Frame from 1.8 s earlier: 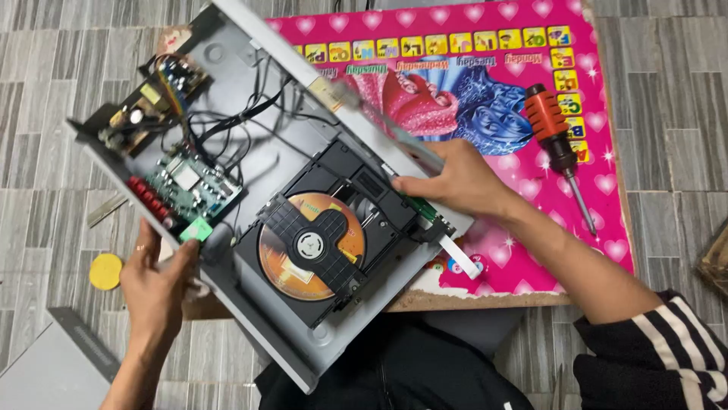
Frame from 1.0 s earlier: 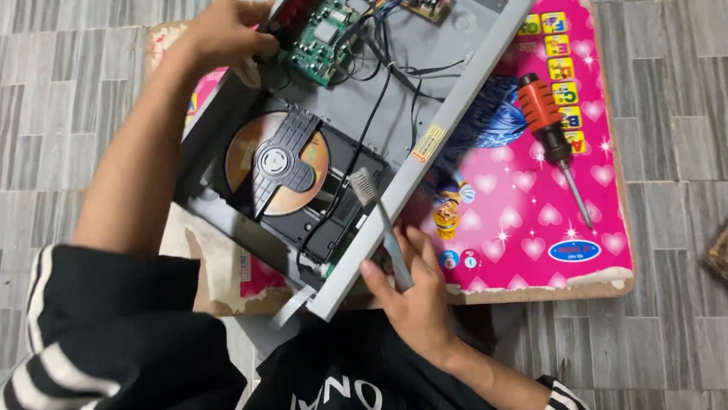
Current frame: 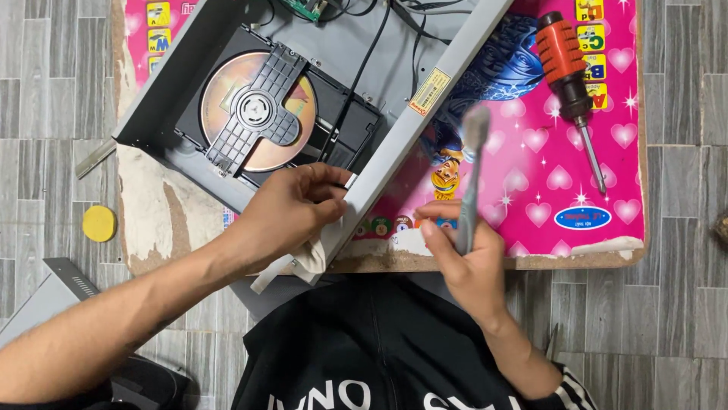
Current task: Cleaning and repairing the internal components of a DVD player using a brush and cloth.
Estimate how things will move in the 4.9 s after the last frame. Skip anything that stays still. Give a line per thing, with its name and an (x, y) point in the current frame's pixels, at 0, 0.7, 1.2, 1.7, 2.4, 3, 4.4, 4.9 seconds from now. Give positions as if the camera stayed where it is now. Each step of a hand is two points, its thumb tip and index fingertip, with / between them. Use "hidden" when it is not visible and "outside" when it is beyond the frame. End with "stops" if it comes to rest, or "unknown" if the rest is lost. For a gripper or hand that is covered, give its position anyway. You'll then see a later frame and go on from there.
open gray DVD player: (334, 63) (332, 68) (336, 63) (330, 61) (340, 64) (331, 73) (335, 84) (333, 84)
gray toothbrush: (470, 186) (467, 173) (461, 211) (471, 194) (471, 191) (427, 252) (402, 290) (424, 279)
small white cloth: (311, 256) (304, 270) (289, 248) (289, 250) (296, 248) (294, 242) (355, 325) (355, 323)
left hand: (343, 210)/(353, 185) (336, 219)/(354, 194) (330, 215)/(354, 191) (330, 213)/(353, 191) (344, 216)/(357, 191) (340, 207)/(349, 201) (351, 266)/(360, 270) (348, 266)/(360, 267)
right hand: (424, 229)/(422, 219) (490, 226)/(505, 196) (489, 234)/(497, 238) (493, 216)/(502, 216) (491, 205)/(497, 215) (450, 272)/(451, 267) (427, 311)/(428, 304) (451, 299)/(454, 299)

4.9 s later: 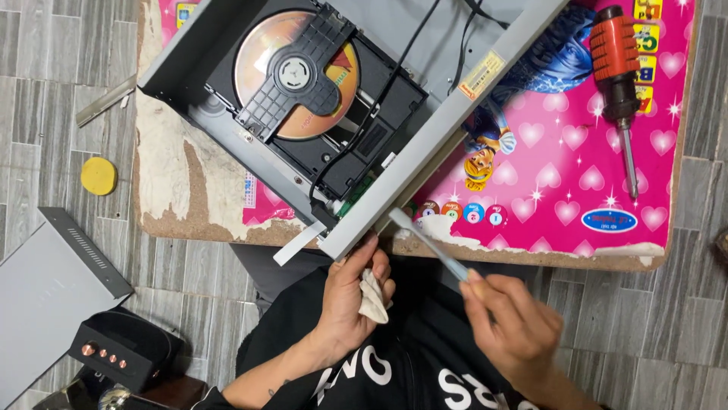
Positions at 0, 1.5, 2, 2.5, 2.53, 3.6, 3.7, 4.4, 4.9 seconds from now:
open gray DVD player: (373, 46) (375, 39) (374, 37) (375, 38) (375, 37) (368, 32) (367, 31) (367, 26) (372, 24)
gray toothbrush: (446, 260) (426, 264) (424, 266) (439, 265) (437, 264) (477, 192) (450, 235) (531, 187) (503, 195)
left hand: (369, 240)/(381, 242) (366, 240)/(373, 263) (363, 237)/(370, 266) (364, 236)/(369, 269) (364, 236)/(370, 269) (363, 237)/(375, 245) (362, 238)/(376, 247) (362, 235)/(369, 264) (363, 236)/(372, 271)
right hand: (471, 282)/(476, 282) (455, 283)/(458, 278) (452, 287)/(456, 285) (465, 288)/(468, 279) (458, 285)/(462, 277) (503, 214)/(507, 228) (474, 253)/(479, 254) (564, 213)/(569, 220) (526, 223)/(528, 211)

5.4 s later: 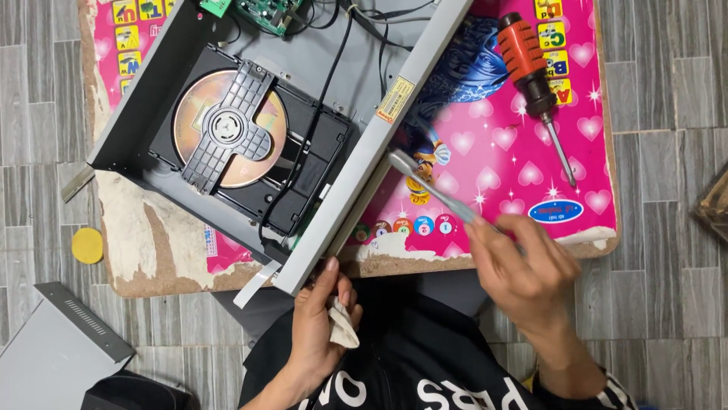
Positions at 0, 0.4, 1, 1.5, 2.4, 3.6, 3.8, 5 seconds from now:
open gray DVD player: (299, 74) (299, 72) (296, 77) (300, 74) (305, 88) (307, 91) (303, 89) (302, 81)
gray toothbrush: (450, 203) (463, 210) (430, 208) (392, 275) (379, 284) (381, 286) (399, 285) (437, 211)
left hand: (328, 263)/(341, 292) (327, 263)/(338, 299) (327, 263)/(337, 291) (329, 265)/(339, 283) (333, 268)/(345, 274) stops
right hand: (480, 223)/(478, 220) (494, 232)/(501, 233) (450, 227)/(457, 226) (413, 287)/(414, 282) (396, 295)/(400, 292) (403, 302)/(405, 297) (427, 303)/(429, 297) (461, 231)/(469, 246)

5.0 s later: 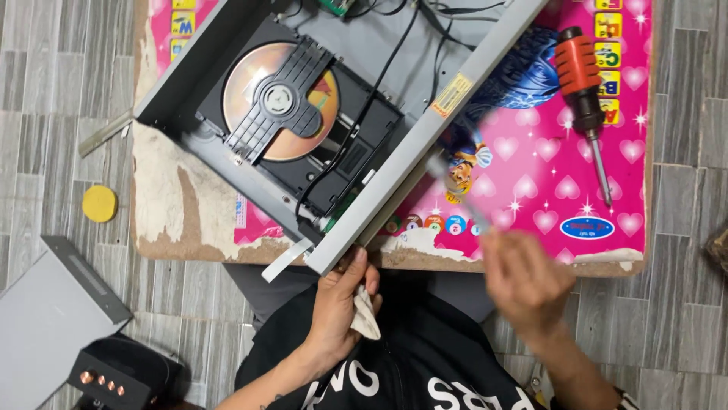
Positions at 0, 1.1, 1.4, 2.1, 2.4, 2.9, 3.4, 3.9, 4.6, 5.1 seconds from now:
gray toothbrush: (469, 208) (477, 196) (462, 200) (469, 198) (458, 205) (435, 257) (442, 205) (394, 257) (493, 199) (469, 220)
left hand: (357, 254)/(370, 264) (354, 250)/(371, 268) (355, 250)/(374, 275) (354, 250)/(371, 269) (355, 249)/(372, 268) (355, 249)/(382, 240) (353, 244)/(386, 246) (351, 241)/(383, 248) (351, 245)/(382, 247) (368, 278)/(381, 262)
right hand: (492, 231)/(498, 246) (471, 244)/(483, 216) (464, 245)/(470, 225) (470, 241)/(479, 223) (471, 250)/(475, 228) (453, 294)/(454, 281) (460, 242)/(460, 214) (430, 281)/(417, 254) (516, 231)/(517, 208) (481, 254)/(490, 229)

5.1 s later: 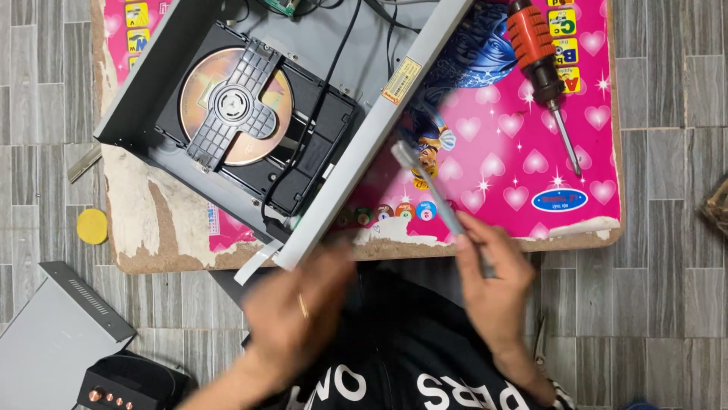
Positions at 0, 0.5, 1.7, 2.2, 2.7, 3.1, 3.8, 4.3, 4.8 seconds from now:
gray toothbrush: (441, 207) (366, 248) (415, 232) (428, 198) (421, 194) (418, 206) (398, 276) (451, 185) (476, 176)
left hand: (339, 275)/(347, 258) (337, 209)/(315, 183) (325, 215)/(325, 179) (334, 218)/(328, 181) (330, 219)/(325, 182) (329, 217)/(322, 185) (346, 261)/(337, 219) (349, 261)/(334, 229) (343, 254)/(333, 231)
right hand: (456, 241)/(463, 215) (360, 290)/(376, 244) (404, 280)/(424, 234) (433, 225)/(427, 195) (432, 226)/(422, 197) (430, 234)/(420, 208) (425, 303)/(401, 266) (470, 210)/(460, 182) (488, 213)/(491, 175)

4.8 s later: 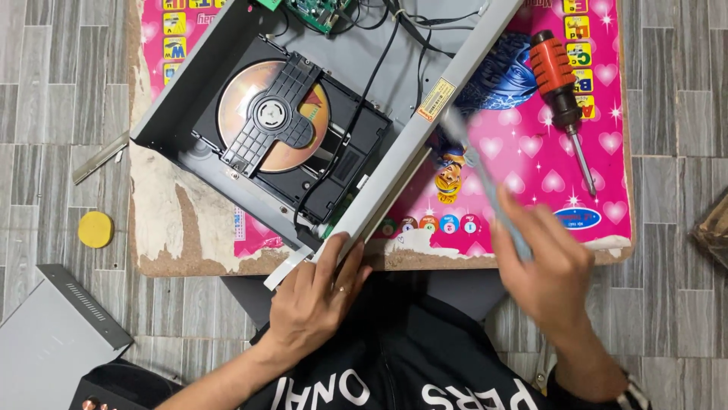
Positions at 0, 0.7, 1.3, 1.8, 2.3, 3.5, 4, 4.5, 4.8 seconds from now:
gray toothbrush: (489, 188) (435, 253) (450, 196) (434, 208) (431, 266) (487, 200) (492, 191) (503, 190) (512, 192)
small white cloth: hidden hidden hidden hidden hidden (345, 255) (342, 276) (440, 165) hidden
left hand: (360, 260)/(353, 236) (356, 257)/(350, 235) (358, 255)/(352, 235) (355, 255)/(351, 234) (356, 258)/(356, 240) (343, 264)/(353, 238) (335, 289)/(339, 254) (428, 157)/(438, 133) (499, 57)/(511, 44)
right hand: (500, 223)/(505, 187) (459, 277)/(445, 254) (472, 215)/(463, 193) (452, 225)/(440, 205) (457, 293)/(444, 263) (492, 240)/(504, 210) (499, 234)/(510, 204) (508, 225)/(519, 200) (515, 234)/(529, 208)

